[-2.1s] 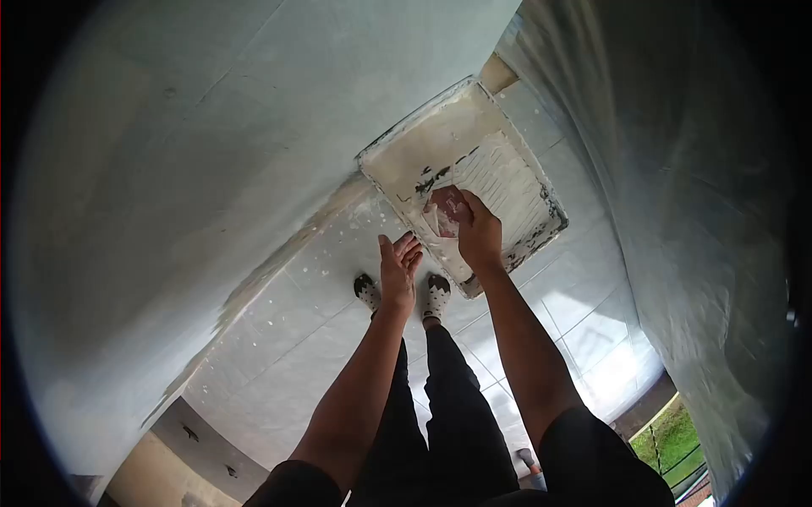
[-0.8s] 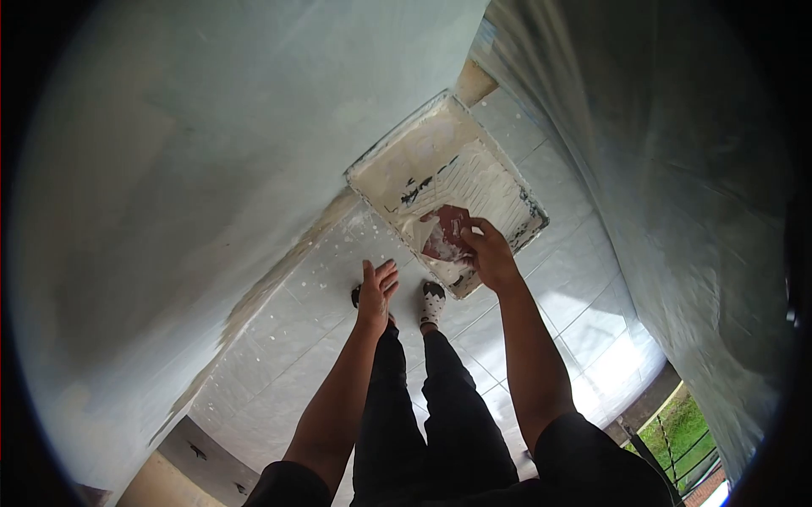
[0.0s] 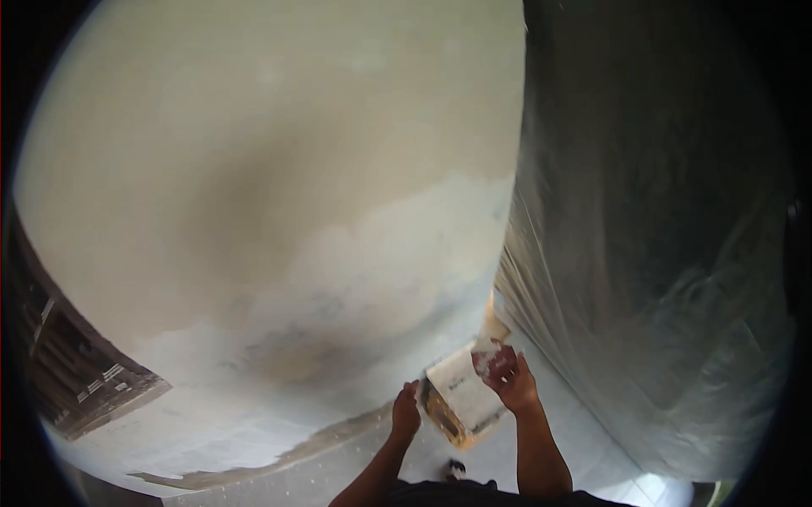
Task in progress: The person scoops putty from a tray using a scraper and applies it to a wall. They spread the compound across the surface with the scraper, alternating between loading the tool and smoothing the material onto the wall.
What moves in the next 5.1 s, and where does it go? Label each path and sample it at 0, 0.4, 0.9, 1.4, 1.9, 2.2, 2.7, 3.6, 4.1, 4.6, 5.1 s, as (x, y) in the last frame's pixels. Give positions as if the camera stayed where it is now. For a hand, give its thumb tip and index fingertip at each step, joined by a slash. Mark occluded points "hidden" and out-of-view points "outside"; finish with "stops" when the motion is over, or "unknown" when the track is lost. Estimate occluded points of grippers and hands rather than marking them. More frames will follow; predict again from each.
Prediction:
red plastic putty scraper: (494, 360) (418, 257) (179, 47) (203, 70) (243, 93) (203, 78) (232, 97) (253, 77) (262, 103) (258, 92) (272, 101)
left hand: (406, 384)/(416, 382) (234, 351)/(233, 303) (117, 128)/(107, 86) (138, 101)/(137, 58) (165, 124)/(140, 55) (173, 146)/(146, 53) (179, 162)/(150, 57) (185, 179)/(160, 70) (185, 184)/(160, 74) unknown
right hand: (520, 353)/(500, 348) (460, 247)/(433, 242) (179, 82)/(204, 44) (222, 110)/(204, 70) (259, 140)/(234, 107) (225, 118)/(202, 86) (247, 142)/(227, 110) (257, 128)/(247, 91) (271, 150)/(257, 114) (266, 141)/(255, 105) (273, 148)/(263, 113)

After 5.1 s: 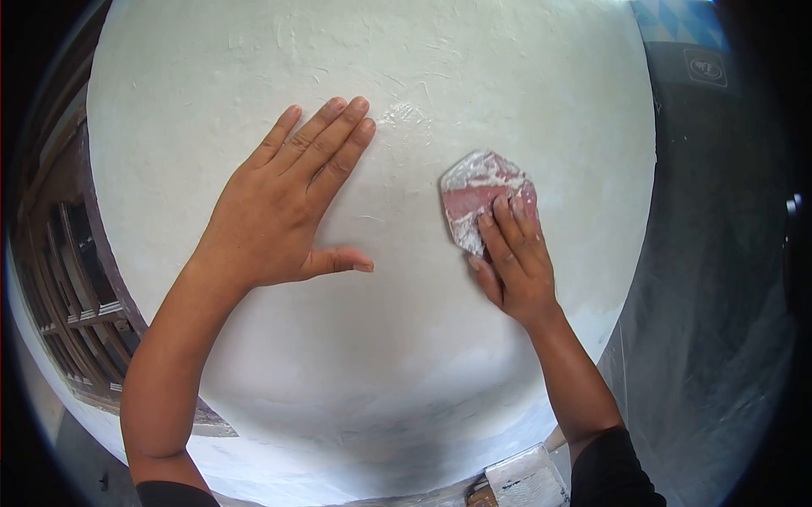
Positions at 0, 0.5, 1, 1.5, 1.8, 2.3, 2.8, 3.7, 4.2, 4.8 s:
red plastic putty scraper: (487, 203) (477, 205) (477, 198) (475, 190) (470, 195) (470, 175) (463, 211) (487, 207) stops
right hand: (472, 253)/(480, 215) (468, 258)/(472, 220) (470, 253)/(478, 213) (470, 246)/(477, 208) (466, 253)/(471, 215) (462, 232)/(470, 189) (455, 269)/(457, 229) (472, 260)/(479, 222) (476, 258)/(481, 224) (476, 259)/(485, 227)

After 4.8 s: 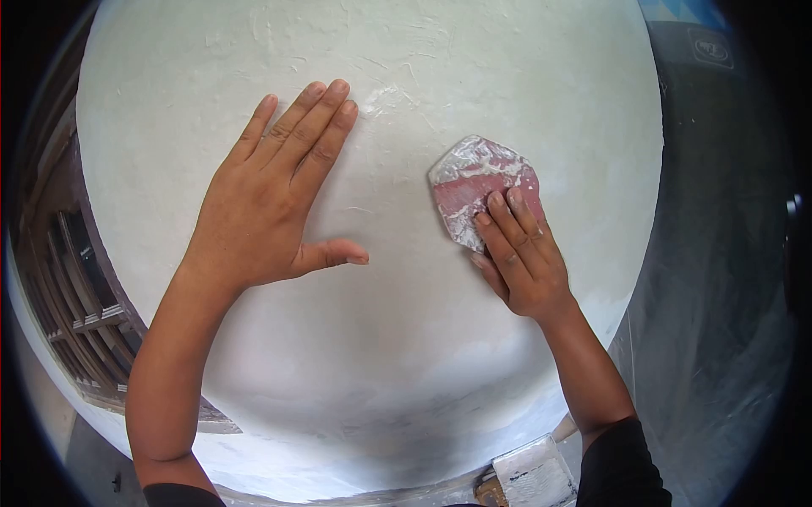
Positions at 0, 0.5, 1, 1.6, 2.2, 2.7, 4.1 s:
red plastic putty scraper: (483, 193) (485, 206) (543, 402) (506, 505) (531, 496) (505, 498) (529, 497)
left hand: (368, 272)/(353, 106) (378, 281)/(351, 116) (394, 476)/(382, 407) (399, 506)/(430, 497) (458, 506)/outside (471, 499)/(502, 503) (482, 494)/(501, 503)
right hand: (473, 250)/(480, 215) (476, 264)/(482, 228) (575, 415)/(558, 407) outside/(526, 503) (533, 504)/(534, 497) outside/(503, 500) (536, 494)/(535, 493)

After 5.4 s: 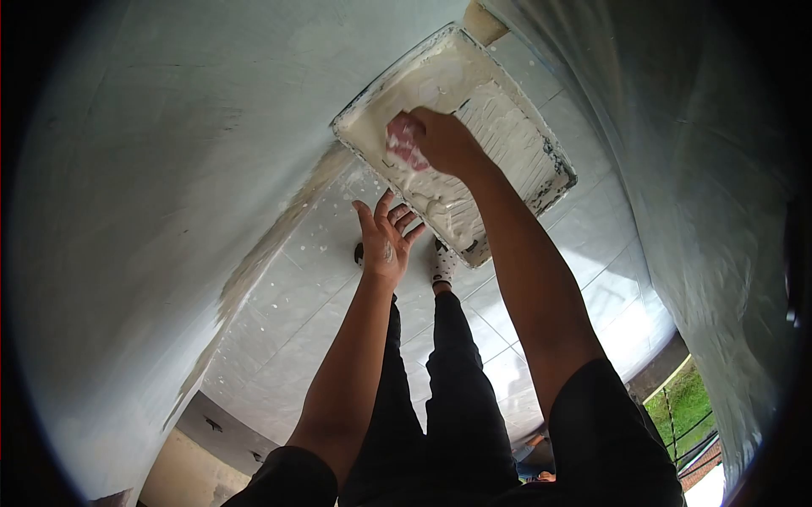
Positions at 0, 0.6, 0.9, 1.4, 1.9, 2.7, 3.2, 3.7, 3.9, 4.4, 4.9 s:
red plastic putty scraper: (409, 139) (438, 178) (405, 154) (410, 155) (437, 173) (472, 210) (463, 197) (471, 142) (460, 207) (469, 205) (502, 128)
right hand: (412, 126)/(411, 122) (434, 155)/(430, 148) (410, 144)/(405, 136) (432, 157)/(411, 146) (458, 194)/(435, 184) (490, 227)/(463, 214) (476, 225)/(457, 203) (483, 168)/(463, 150) (467, 232)/(455, 222) (481, 230)/(465, 217) (511, 152)/(501, 136)

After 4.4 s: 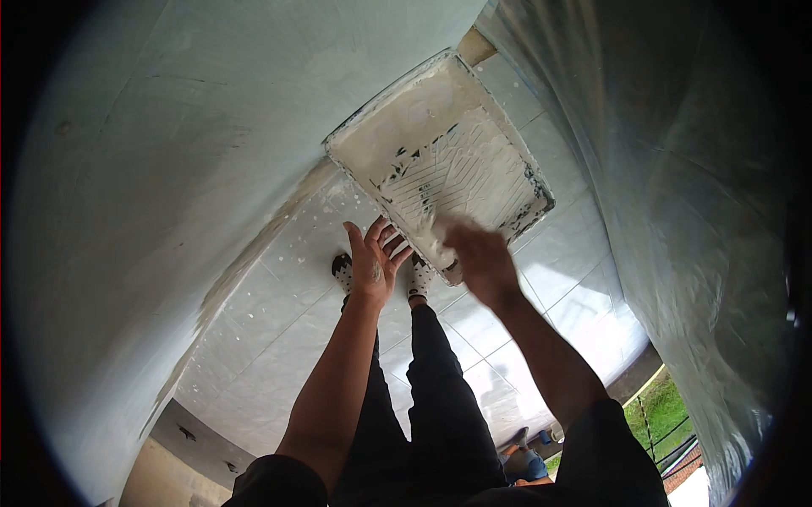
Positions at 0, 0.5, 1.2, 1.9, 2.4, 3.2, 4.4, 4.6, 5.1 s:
red plastic putty scraper: (453, 228) (489, 157) (433, 211) (497, 168) (472, 215) (455, 209) (412, 230) (428, 233) (454, 219)
left hand: (342, 221)/(390, 216) (343, 222)/(391, 218) (343, 221)/(395, 217) (358, 232)/(405, 232) (364, 240)/(408, 238) (359, 239)/(407, 237) stops
right hand: (463, 252)/(449, 240) (496, 180)/(488, 164) (446, 233)/(425, 220) (507, 186)/(500, 168) (475, 239)/(464, 227) (467, 214)/(463, 204) (423, 237)/(419, 227) (438, 227)/(431, 217) (463, 216)/(457, 213)

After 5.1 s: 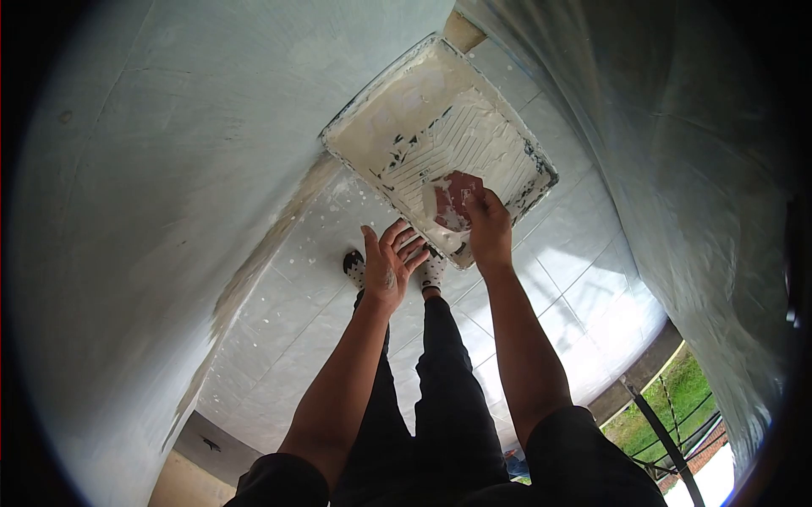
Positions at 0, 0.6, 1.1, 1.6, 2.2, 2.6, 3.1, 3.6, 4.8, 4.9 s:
red plastic putty scraper: (457, 200) (460, 210) (537, 281) (613, 375) hidden hidden hidden hidden hidden hidden
left hand: (360, 225)/(407, 221) (346, 246)/(388, 237) (306, 365)/(382, 305) outside/(162, 456) unknown
right hand: (466, 196)/(460, 194) (475, 224)/(468, 203) (552, 309)/(547, 236) (703, 349)/(694, 317) unknown

